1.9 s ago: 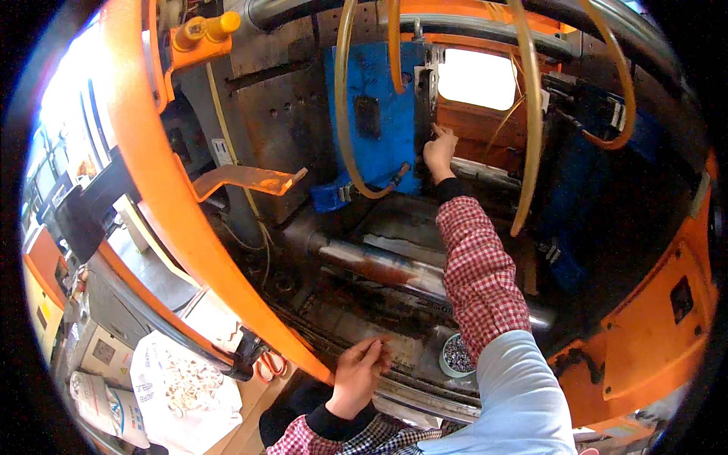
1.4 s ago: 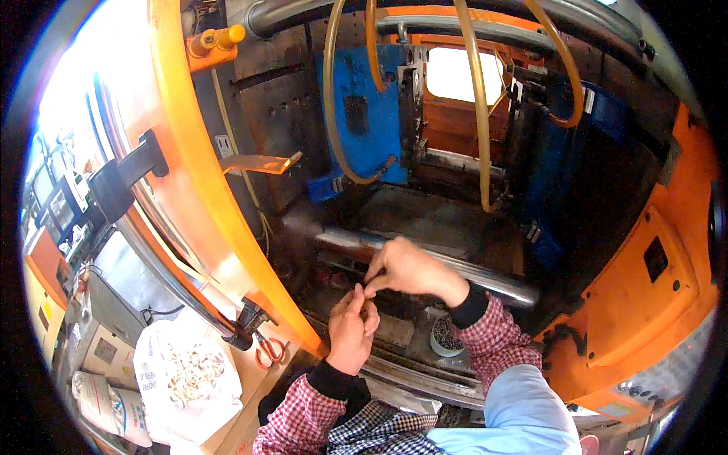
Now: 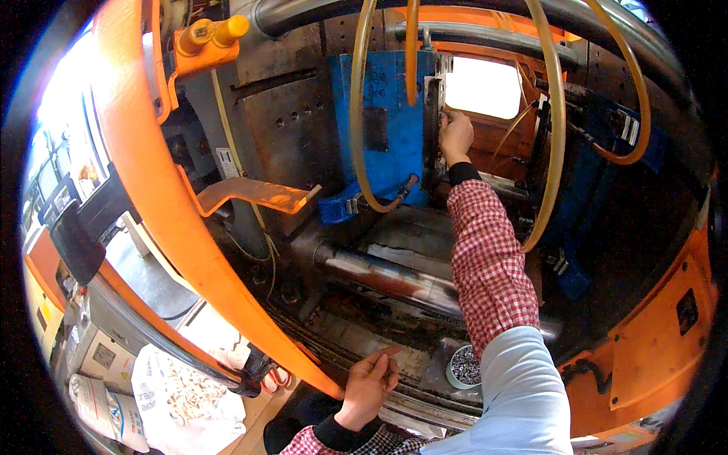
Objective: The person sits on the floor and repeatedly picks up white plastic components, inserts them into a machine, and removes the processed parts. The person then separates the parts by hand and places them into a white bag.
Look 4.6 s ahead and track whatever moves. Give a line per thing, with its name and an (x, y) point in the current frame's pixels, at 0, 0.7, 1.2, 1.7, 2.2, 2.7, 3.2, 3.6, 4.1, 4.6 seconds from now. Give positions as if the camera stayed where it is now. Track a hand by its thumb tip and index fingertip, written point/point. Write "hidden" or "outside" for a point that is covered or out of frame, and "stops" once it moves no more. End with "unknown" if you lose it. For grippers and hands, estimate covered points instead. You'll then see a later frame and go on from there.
orange sliding machine door: (154, 222) (154, 222) (154, 222) (154, 222) (154, 222) (154, 222) (169, 215) (167, 222) (175, 220) (195, 215)
left hand: (386, 356)/(400, 349) (375, 337)/(390, 351) (365, 344)/(388, 343) (203, 356)/(214, 338) (201, 362)/(221, 347) (202, 359)/(224, 349) (207, 352)/(226, 345) (207, 353)/(224, 346) (205, 352)/(224, 345) (211, 342)/(234, 352)
right hand: (447, 115)/(450, 112) (408, 252)/(407, 248) (391, 306)/(390, 297) (454, 97)/(458, 98) (447, 93)/(451, 93) (449, 109)/(446, 91) (458, 125)/(451, 111) (457, 143)/(451, 133) (455, 158)/(450, 151) (447, 164)/(453, 160)

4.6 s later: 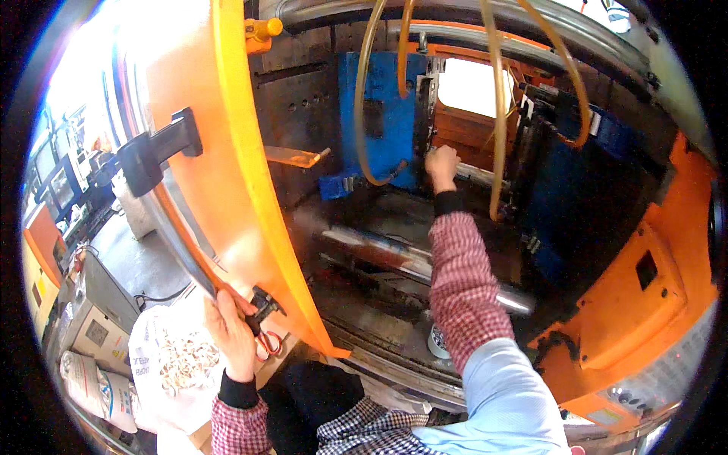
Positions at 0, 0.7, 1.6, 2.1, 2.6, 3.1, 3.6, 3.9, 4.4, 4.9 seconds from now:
orange sliding machine door: (210, 182) (373, 198) (254, 275) stops
white plastic sprue with molded parts: hidden hidden (211, 395) (210, 385) (218, 440) (225, 448) (232, 453) (214, 444) (228, 452) (222, 446)
white plastic disc with stem: hidden hidden hidden hidden (259, 428) (263, 440) (213, 378) hidden hidden hidden
white plastic disc with stem: hidden hidden hidden hidden (239, 433) (246, 444) (239, 444) (234, 444) outside (247, 444)
white plastic disc with stem: hidden hidden hidden hidden (197, 443) (206, 451) outside (192, 449) (209, 434) (204, 442)
white plastic disc with stem: hidden hidden hidden hidden (215, 439) (222, 447) outside (213, 447) (228, 445) (218, 443)
left hand: (219, 288)/(238, 300) (430, 407)/(429, 390) (571, 453)/(583, 408) (262, 454)/(269, 452) (234, 438)/(235, 434) (240, 448)/(245, 447) (239, 448)/(230, 443) (228, 446)/(228, 445) (244, 451)/(247, 447) (237, 446)/(239, 444)
right hand: (433, 153)/(438, 150) (321, 419)/(330, 416) (267, 396)/(267, 387) (203, 368)/(206, 365) (241, 413)/(233, 408) (264, 438)/(255, 435) (207, 375)/(214, 385) (230, 438)/(223, 433) (249, 448)/(238, 446) (246, 438)/(253, 444)

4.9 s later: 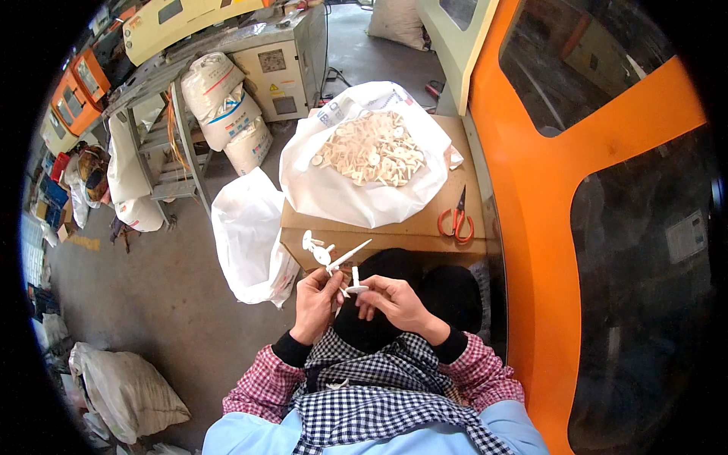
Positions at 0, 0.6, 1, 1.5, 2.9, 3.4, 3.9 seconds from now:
white plastic sprue with molded parts: (332, 267) (345, 265) (353, 275) (345, 280) (348, 277) (322, 223) (355, 265)
white plastic disc with stem: (308, 240) (347, 227) (376, 253) (378, 307) hidden hidden hidden
white plastic disc with stem: (322, 255) (349, 253) (361, 269) (361, 288) (350, 257) (335, 235) (367, 286)
left hand: (340, 276)/(342, 275) (342, 272)/(345, 263) (344, 282)/(349, 270) (354, 284)/(370, 277) (337, 275)/(347, 258) (326, 237)/(333, 226) (342, 266)/(348, 261)
right hand: (366, 284)/(361, 292) (360, 223)/(349, 211) (373, 257)/(368, 243) (381, 312)/(379, 305) (347, 235)/(348, 252) (387, 181)/(382, 176) (367, 276)/(363, 275)

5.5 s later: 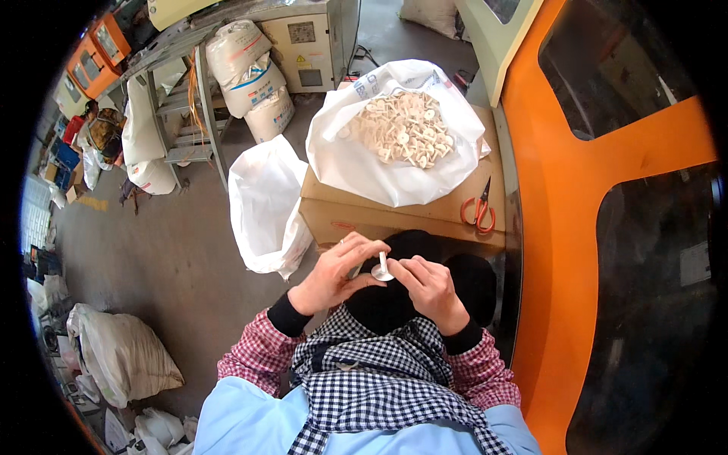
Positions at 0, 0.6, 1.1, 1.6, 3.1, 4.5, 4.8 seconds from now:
left hand: (378, 282)/(385, 245) (416, 165)/(398, 147) (490, 295)/(509, 259) (505, 343)/(502, 331) (536, 348)/(527, 340) (556, 382)/(562, 382) (555, 383)/(560, 385)
right hand: (401, 279)/(391, 260) (441, 238)/(448, 215) (515, 301)/(512, 265) outside (615, 416)/(639, 422) (564, 409)/(568, 406) (574, 408)/(579, 405)

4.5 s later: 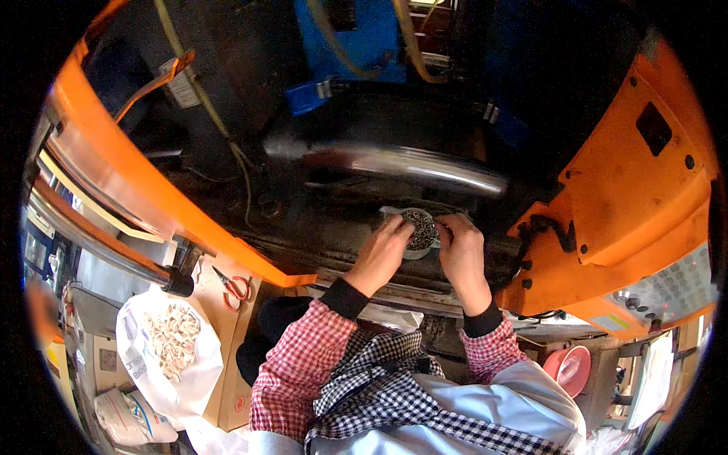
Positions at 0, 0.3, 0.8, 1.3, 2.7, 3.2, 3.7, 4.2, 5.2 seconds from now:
white plastic sprue with molded parts: hidden hidden outside (343, 9) (200, 353) (200, 353) hidden hidden hidden
left hand: (404, 241)/(409, 230) (414, 233)/(420, 224) (405, 232)/(412, 217) (345, 277)/(349, 283) (291, 311)/(303, 323) (326, 250)/(342, 244) (327, 260)/(340, 254) (325, 261)/(337, 257) (305, 217)/(323, 218)
right hand: (445, 229)/(442, 222) (445, 216)/(443, 209) (384, 125)/(383, 121) (354, 14)/(367, 11) (303, 318)/(300, 309) (364, 45)/(368, 47) (350, 39)/(356, 42) (355, 38)/(362, 39) (313, 219)/(313, 210)

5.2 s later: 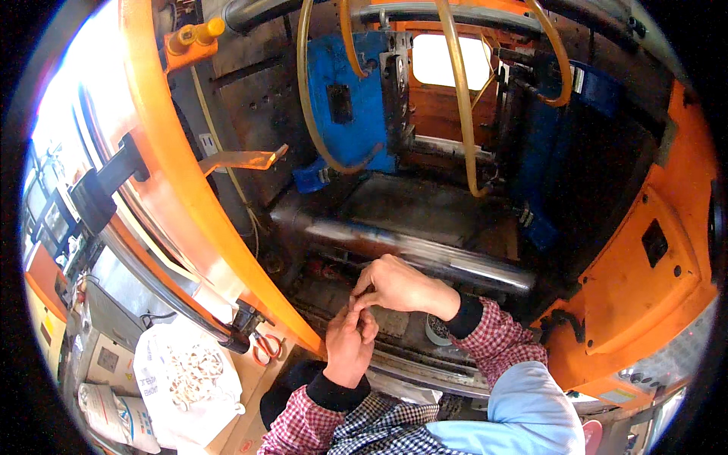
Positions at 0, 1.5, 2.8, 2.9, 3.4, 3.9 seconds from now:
left hand: (353, 300)/(369, 303) (363, 334)/(379, 331) (367, 336)/(390, 343) (361, 345)/(380, 348) (351, 343)/(368, 347) (353, 354)/(370, 360)
right hand: (361, 303)/(361, 294) (402, 115)/(404, 106) (418, 105)/(422, 102) (414, 96)/(418, 96) (407, 87)/(412, 88) (397, 105)/(399, 89)

